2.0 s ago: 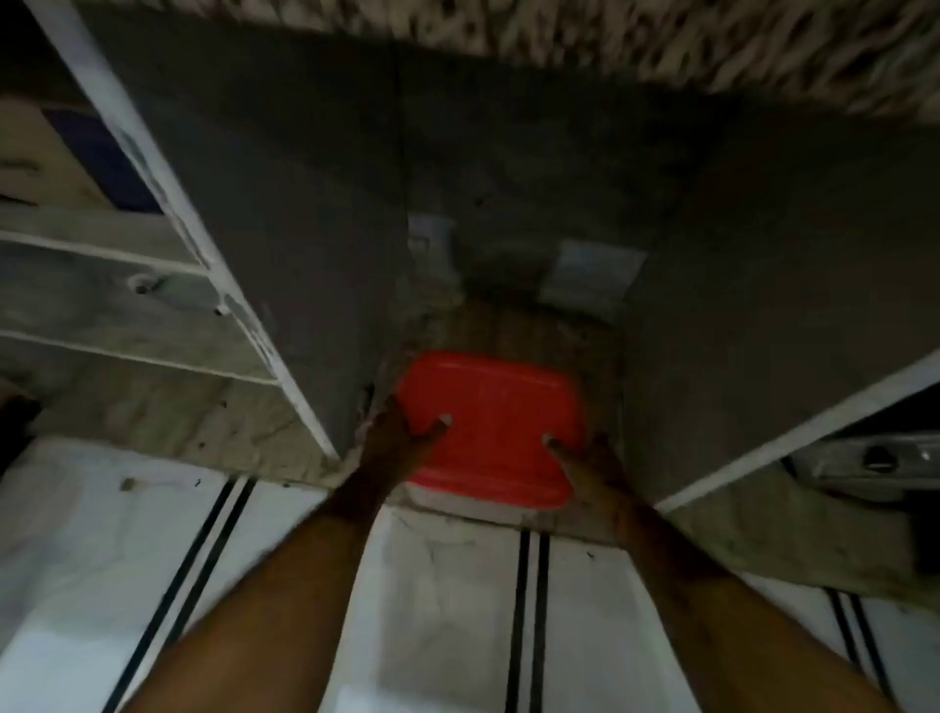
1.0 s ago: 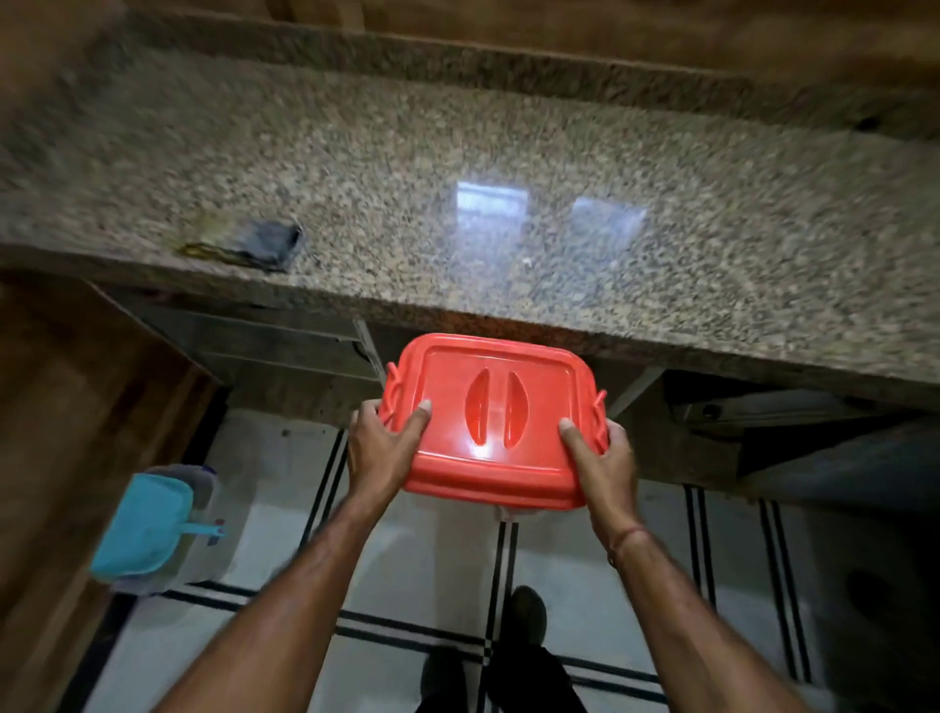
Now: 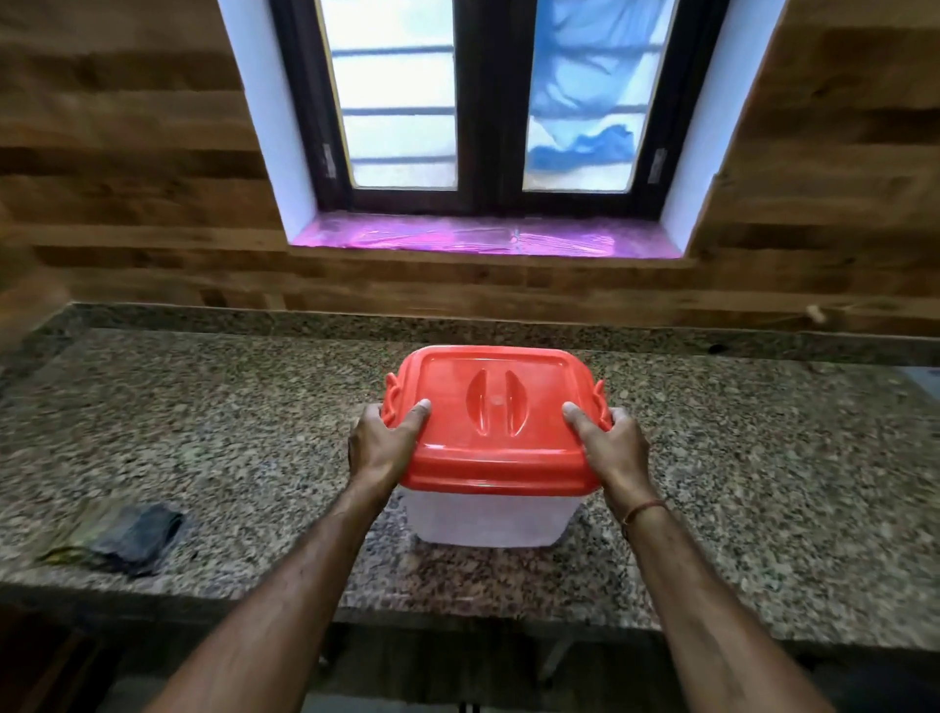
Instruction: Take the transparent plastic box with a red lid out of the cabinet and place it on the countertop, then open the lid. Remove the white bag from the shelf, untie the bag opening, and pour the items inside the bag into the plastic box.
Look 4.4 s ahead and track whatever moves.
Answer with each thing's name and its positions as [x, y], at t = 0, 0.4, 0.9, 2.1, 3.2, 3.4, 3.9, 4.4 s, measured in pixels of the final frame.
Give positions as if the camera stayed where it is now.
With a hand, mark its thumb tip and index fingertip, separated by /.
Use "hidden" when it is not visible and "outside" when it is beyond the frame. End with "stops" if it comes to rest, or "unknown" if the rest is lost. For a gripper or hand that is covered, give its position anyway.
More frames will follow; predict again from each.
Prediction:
red plastic lid: [496, 412] [502, 408] [502, 408] [491, 362] [666, 476] [664, 485] [667, 470] [667, 470]
transparent plastic box: [491, 512] [489, 427] stops
left hand: [427, 392]/[398, 408] [413, 361]/[416, 410] [383, 397]/[393, 395] [410, 336]/[388, 326] [601, 395]/[569, 367] [603, 395]/[571, 367] [579, 359]/[538, 333] [218, 239]/[165, 210]
right hand: [565, 399]/[585, 409] [583, 372]/[596, 398] [622, 386]/[599, 414] [569, 352]/[608, 338] [724, 480]/[734, 474] [722, 488]/[741, 491] [681, 359]/[681, 359] [365, 193]/[374, 191]

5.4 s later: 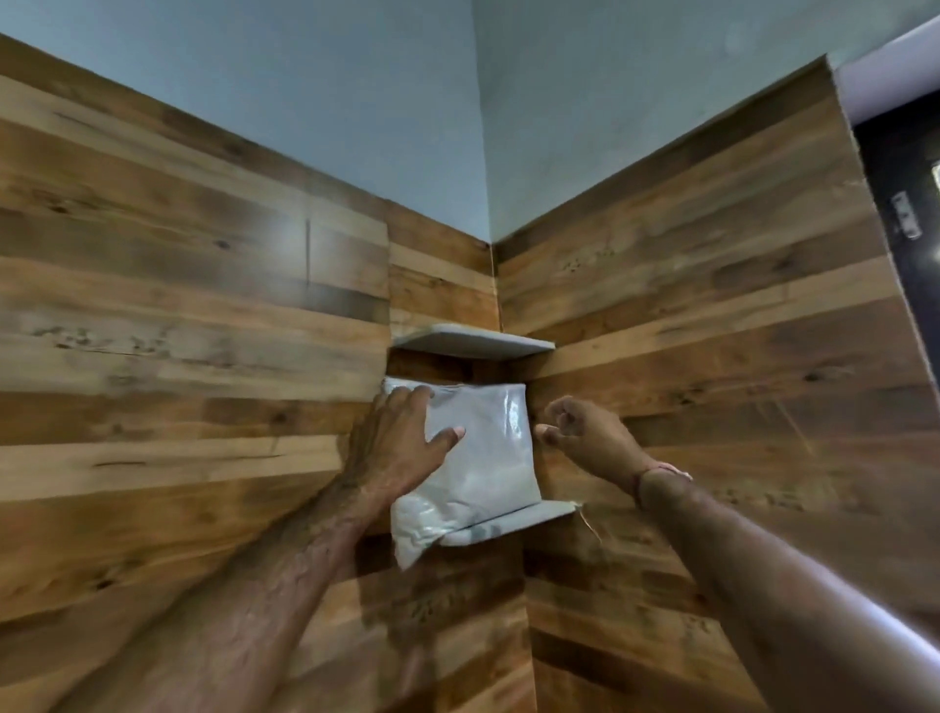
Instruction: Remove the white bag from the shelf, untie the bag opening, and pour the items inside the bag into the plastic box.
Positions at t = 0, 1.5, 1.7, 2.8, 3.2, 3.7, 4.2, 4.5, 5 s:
white plastic bag: [467, 463] [553, 535] outside hidden hidden hidden hidden hidden hidden
left hand: [464, 425]/[432, 386] [516, 404]/[489, 415] [626, 549]/[580, 561] unknown
right hand: [540, 430]/[548, 422] [620, 424]/[628, 427] [767, 565]/[778, 572] unknown

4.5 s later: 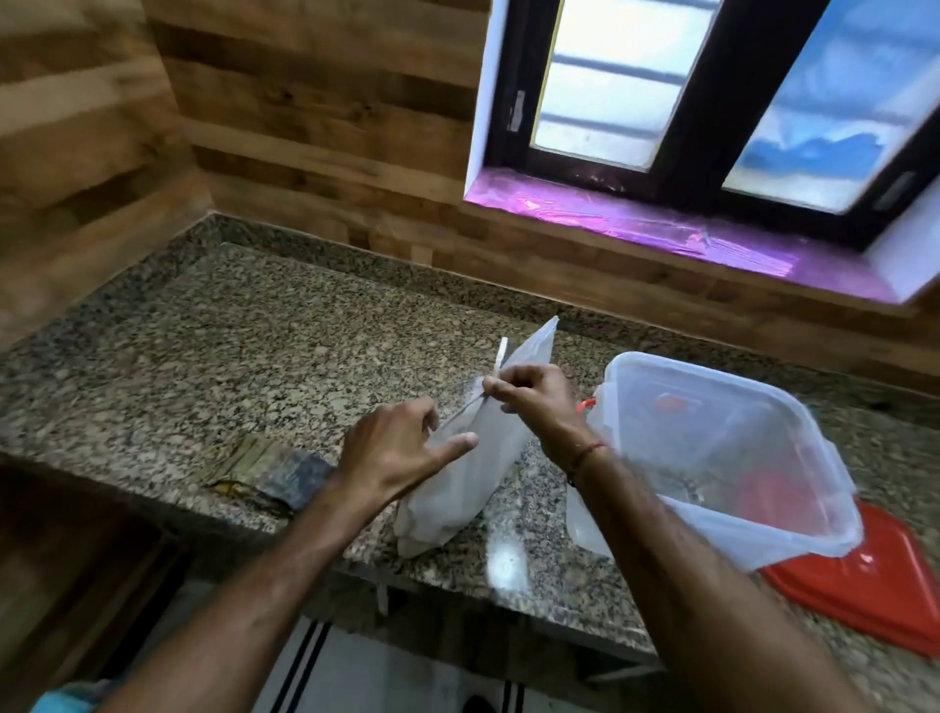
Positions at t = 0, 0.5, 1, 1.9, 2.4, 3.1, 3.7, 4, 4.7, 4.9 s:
white plastic bag: [477, 453] [492, 433] [499, 428] [482, 445] [482, 445] [479, 444] [466, 444] [465, 421] [462, 365] [526, 304]
left hand: [474, 434]/[435, 435] [489, 396]/[464, 402] [502, 391]/[480, 394] [439, 443]/[446, 512] [462, 510]/[418, 438] [453, 491]/[427, 452] [381, 425]/[422, 463] unknown
right hand: [484, 381]/[490, 396] [535, 326]/[543, 332] [549, 296]/[559, 306] [526, 392]/[544, 359] [518, 388]/[520, 382] [548, 353]/[537, 347] [494, 374]/[541, 389] unknown

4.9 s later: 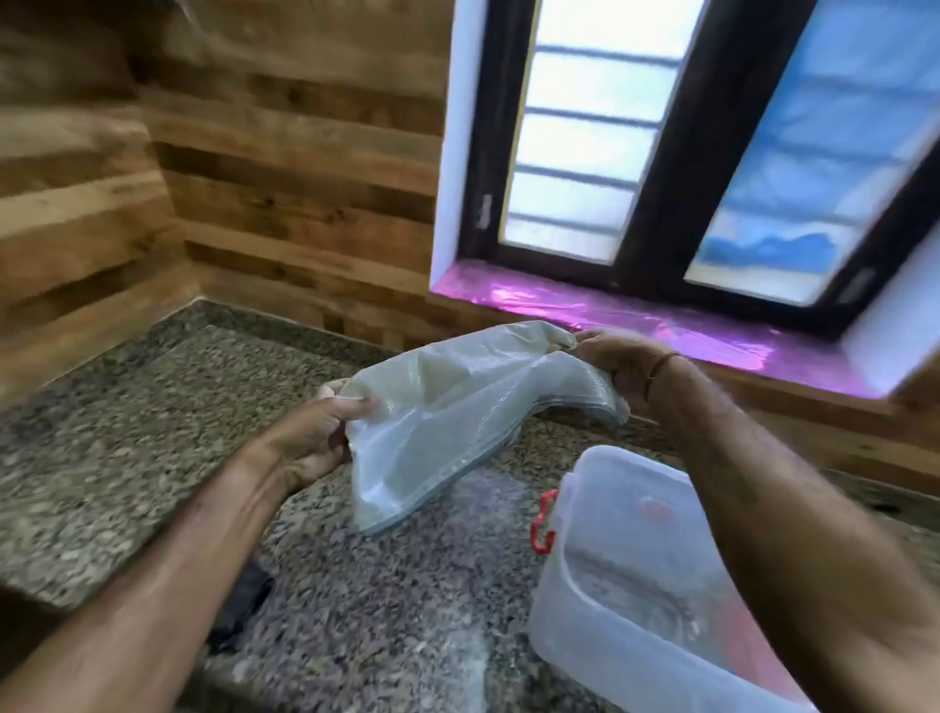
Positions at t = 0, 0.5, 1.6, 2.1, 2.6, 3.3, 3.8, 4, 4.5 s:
white plastic bag: [463, 404] [679, 435] [693, 521] [692, 525] [708, 532] [713, 549] [716, 549] [718, 547] [738, 557]
left hand: [387, 403]/[373, 389] [601, 389]/[588, 372] [612, 467]/[606, 468] [630, 444]/[565, 444] [613, 457]/[603, 455] [625, 451]/[621, 457] [604, 446]/[607, 456] [606, 442]/[611, 455] [792, 494]/[754, 471]
right hand: [559, 367]/[555, 365] [805, 421]/[788, 422] [816, 466]/[776, 464] [822, 496]/[815, 466] [839, 506]/[842, 467] [839, 501]/[847, 506] [838, 507]/[851, 516] [845, 498]/[856, 510] [840, 463]/[841, 480]

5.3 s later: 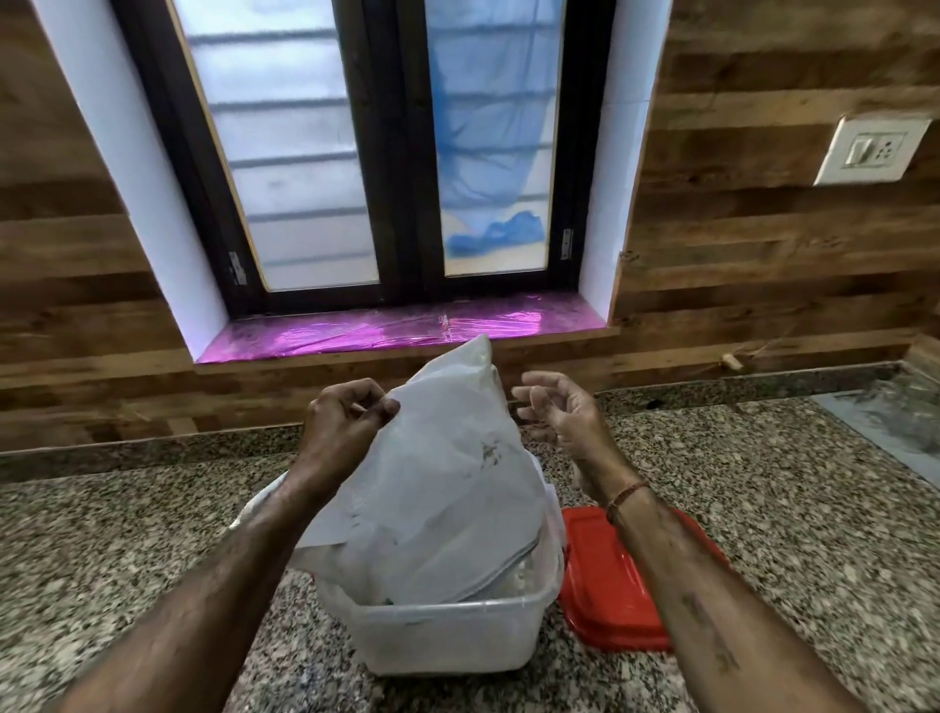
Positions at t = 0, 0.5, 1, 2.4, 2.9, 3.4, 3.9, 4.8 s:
white plastic bag: [429, 492] [438, 489] [428, 490] [427, 498] [439, 492] [432, 486] [447, 487] [429, 488]
left hand: [396, 403]/[389, 417] [436, 405]/[425, 409] [423, 411]/[404, 422] [356, 436]/[352, 432] [375, 441]/[342, 374] [354, 490]/[319, 436] [397, 475]/[313, 432] [329, 431]/[315, 427]
right hand: [528, 391]/[522, 388] [497, 361]/[496, 367] [492, 349]/[525, 295] [406, 428]/[418, 421] [426, 410]/[441, 419] [406, 397]/[421, 400] [410, 405]/[424, 411] [493, 423]/[518, 414]

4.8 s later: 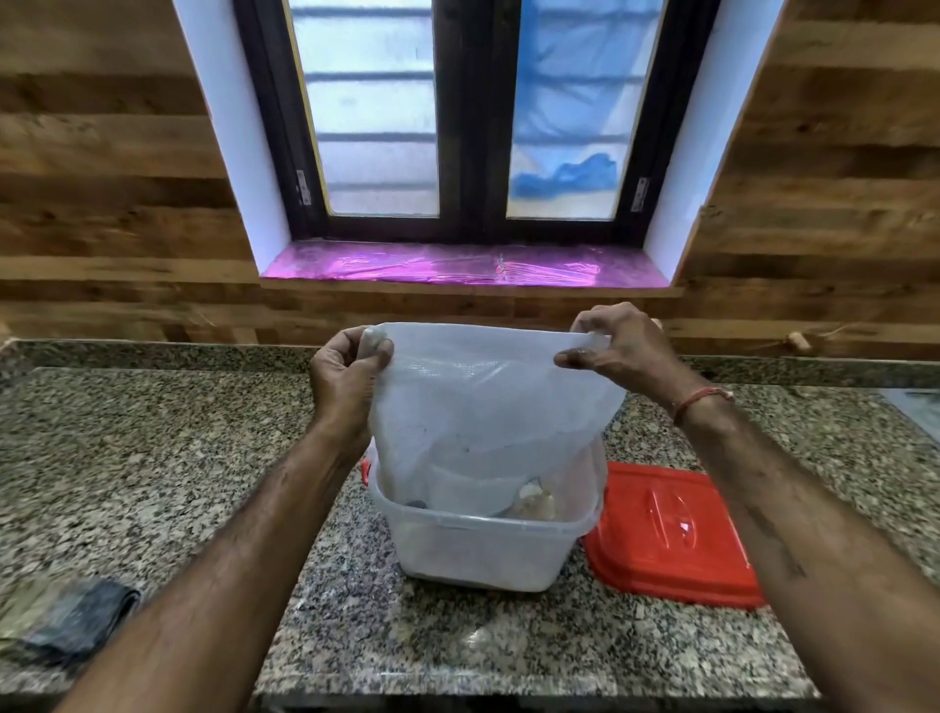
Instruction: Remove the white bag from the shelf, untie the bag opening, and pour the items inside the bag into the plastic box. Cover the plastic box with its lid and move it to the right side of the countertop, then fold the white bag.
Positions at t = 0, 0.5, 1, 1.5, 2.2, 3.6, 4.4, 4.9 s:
white plastic bag: [485, 412] [480, 405] [476, 396] [467, 380] [464, 357] [276, 526] [242, 530] [242, 530]
left hand: [396, 345]/[385, 338] [371, 342]/[357, 338] [404, 403]/[398, 391] [402, 404]/[395, 395] [376, 382]/[369, 378] [216, 576]/[193, 583] [321, 410]/[285, 389] [637, 459]/[579, 418]
right hand: [554, 359]/[579, 354] [604, 324]/[609, 313] [580, 347]/[578, 340] [554, 402]/[550, 373] [554, 360]/[553, 361] [322, 479]/[341, 459] [381, 373]/[398, 344] [670, 479]/[704, 471]

